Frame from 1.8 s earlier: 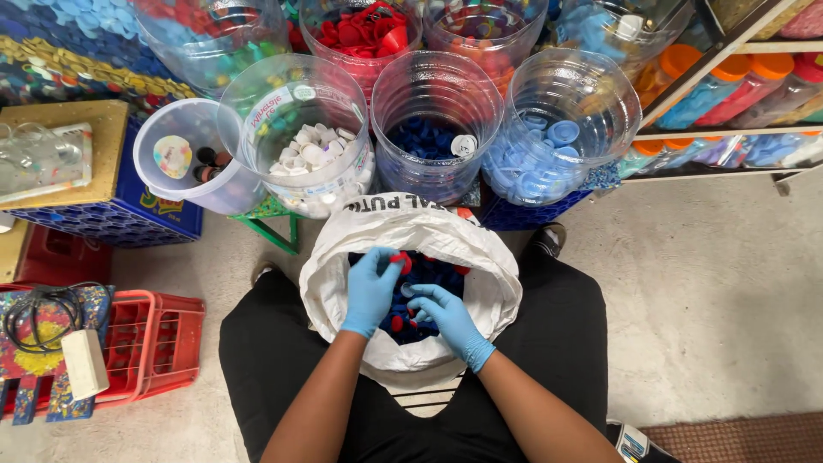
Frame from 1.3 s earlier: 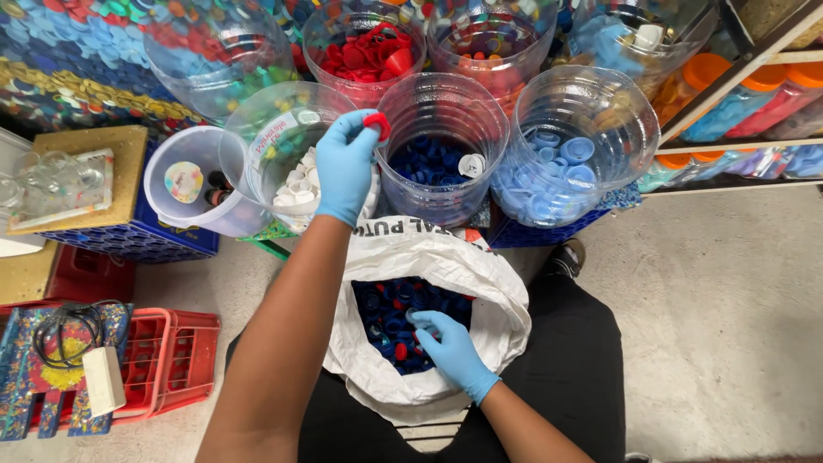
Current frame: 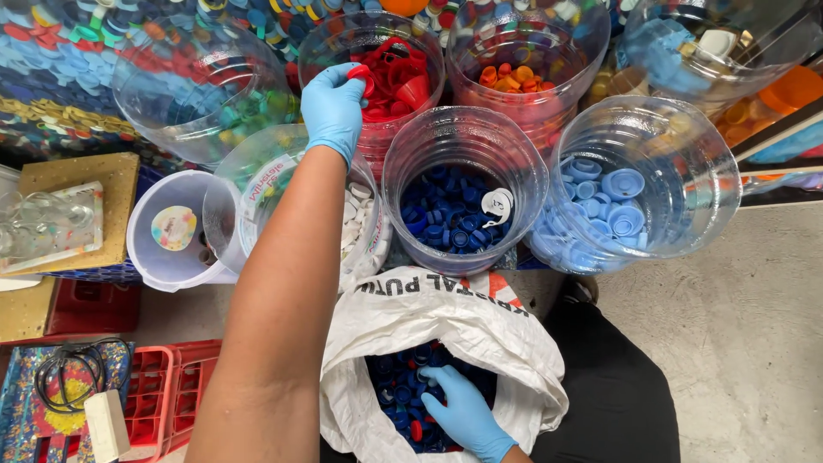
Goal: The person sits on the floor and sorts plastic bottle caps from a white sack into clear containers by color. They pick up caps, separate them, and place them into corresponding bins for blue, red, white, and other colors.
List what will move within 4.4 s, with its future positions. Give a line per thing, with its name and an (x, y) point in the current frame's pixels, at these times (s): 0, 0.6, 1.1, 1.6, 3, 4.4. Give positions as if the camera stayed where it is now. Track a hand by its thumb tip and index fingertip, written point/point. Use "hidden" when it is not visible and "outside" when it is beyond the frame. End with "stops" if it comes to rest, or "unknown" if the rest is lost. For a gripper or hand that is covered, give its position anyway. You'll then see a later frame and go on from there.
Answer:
left hand: (361, 80)/(363, 66) (357, 80)/(305, 52) (368, 49)/(293, 31) (367, 51)/(350, 75) (431, 418)/(444, 389) (428, 407)/(421, 402)
right hand: (425, 396)/(418, 371) (425, 392)/(418, 372) (422, 394)/(417, 373) (420, 398)/(414, 376) (425, 434)/(430, 405) (429, 403)/(425, 392)

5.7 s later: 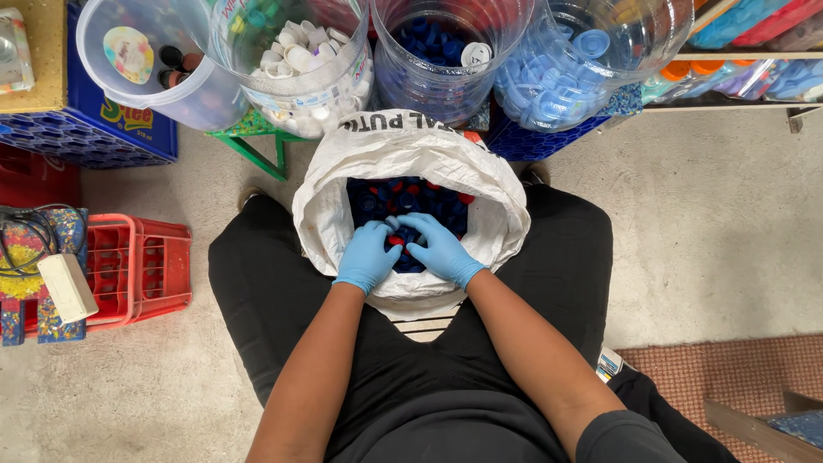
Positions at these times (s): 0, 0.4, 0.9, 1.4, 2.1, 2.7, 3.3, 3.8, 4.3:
left hand: (399, 246)/(392, 232) (399, 241)/(400, 231) (404, 250)/(400, 237) (402, 250)/(398, 243) (402, 254)/(397, 244) (406, 251)/(405, 238) (403, 250)/(411, 236) (408, 246)/(403, 242) (403, 250)/(402, 244)
right hand: (409, 245)/(397, 218) (406, 241)/(401, 224) (406, 245)/(400, 224) (411, 251)/(407, 245) (414, 251)/(404, 240) (409, 242)/(401, 235) (410, 240)/(417, 242) (414, 243)/(411, 241) (419, 244)/(409, 239)

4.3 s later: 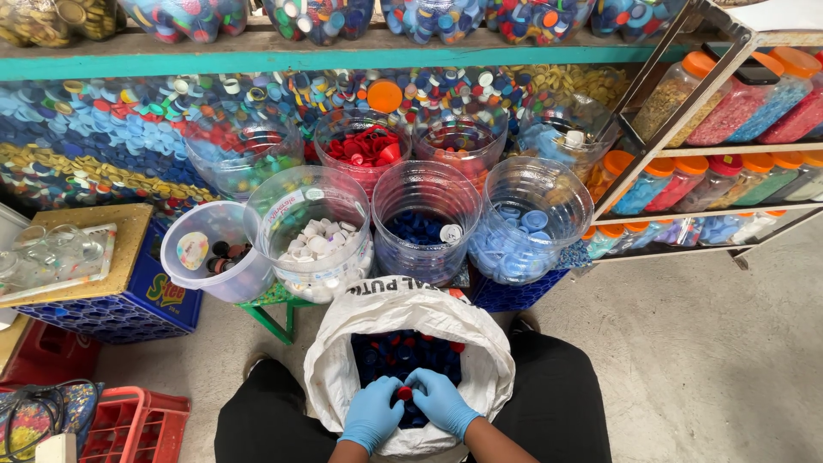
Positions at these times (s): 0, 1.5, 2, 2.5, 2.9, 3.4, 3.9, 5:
left hand: (401, 402)/(400, 396) (399, 403)/(408, 378) (405, 404)/(409, 380) (412, 405)/(409, 383) (396, 404)/(408, 382) (395, 404)/(404, 382) (401, 402)/(400, 392) (404, 402)/(405, 386)

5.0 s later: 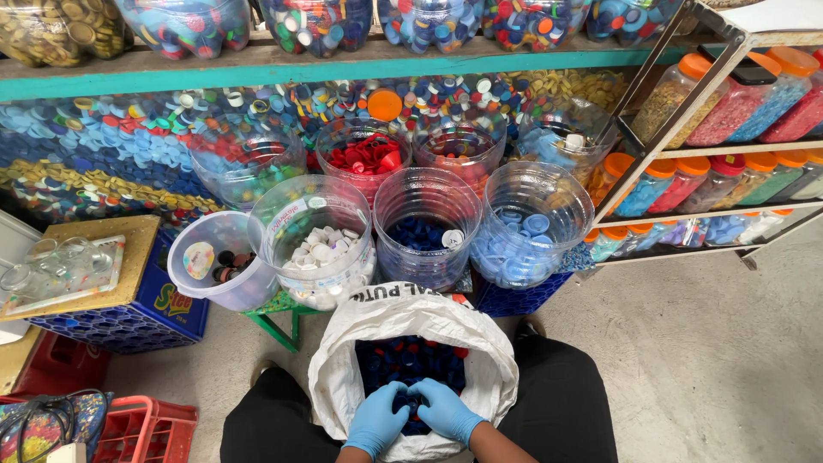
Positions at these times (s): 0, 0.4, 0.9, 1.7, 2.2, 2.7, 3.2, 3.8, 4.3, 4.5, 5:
pale blue bottle cap: hidden (422, 379) (424, 320) hidden hidden hidden hidden hidden hidden hidden hidden
dark blue bottle cap: hidden hidden hidden hidden hidden hidden hidden (417, 304) (432, 219) (437, 211) hidden
left hand: (407, 408)/(408, 391) (409, 409)/(408, 382) (406, 411)/(411, 387) (400, 407)/(409, 382) (400, 376)/(402, 363) (402, 385)/(400, 371) (417, 408)/(415, 394) (423, 310)/(418, 285) (431, 234)/(440, 202) (432, 226)/(446, 192) (426, 232)/(431, 198)
right hand: (423, 408)/(405, 394) (425, 387)/(410, 367) (417, 331)/(416, 298) (524, 227)/(514, 220) (570, 238)/(544, 223) (425, 388)/(418, 370) (413, 425)/(406, 405) (408, 423)/(402, 409) stops

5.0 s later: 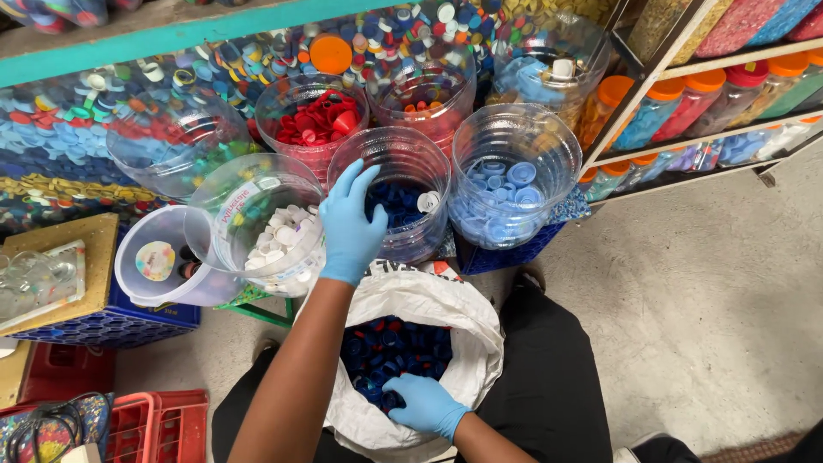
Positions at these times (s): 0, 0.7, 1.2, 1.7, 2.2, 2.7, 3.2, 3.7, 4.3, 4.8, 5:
dark blue bottle cap: hidden (396, 361) (393, 373) (408, 336) (397, 191) (394, 162) hidden hidden hidden hidden hidden
left hand: (377, 212)/(377, 171) (395, 391)/(387, 357) (392, 387)/(389, 363) (404, 396)/(393, 382) (407, 404)/(397, 387) (405, 398)/(392, 395) (398, 387)/(372, 358) (387, 382)/(354, 343) (408, 389)/(401, 363) (403, 391)/(395, 372) (403, 391)/(395, 372)
right hand: (392, 412)/(383, 389) (393, 369)/(398, 353) (395, 384)/(389, 361) (409, 343)/(409, 324) (395, 204)/(396, 182) (387, 173)/(404, 145) (414, 289)/(405, 281) (393, 394)/(384, 375) (400, 372)/(397, 367) (440, 331)/(450, 326) (432, 333)/(446, 324)

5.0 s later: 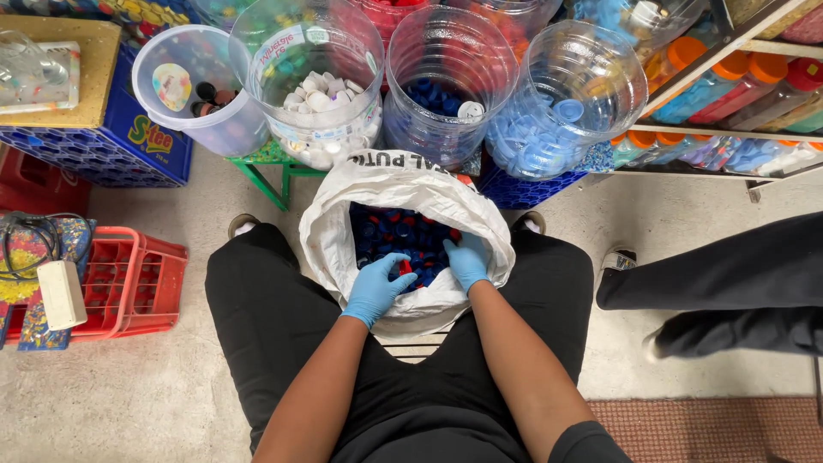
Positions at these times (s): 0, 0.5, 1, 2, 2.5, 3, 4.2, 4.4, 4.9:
red bottle cap: (454, 235) (432, 242) (413, 256) (416, 258) (412, 262) stops
right hand: (442, 237)/(454, 234) (428, 241)/(431, 237) (410, 256)/(412, 251) (415, 251)/(411, 246) (412, 253)/(411, 249) (411, 255)/(409, 249) (407, 262)/(407, 257) (411, 252)/(407, 254) (412, 259)/(409, 251)

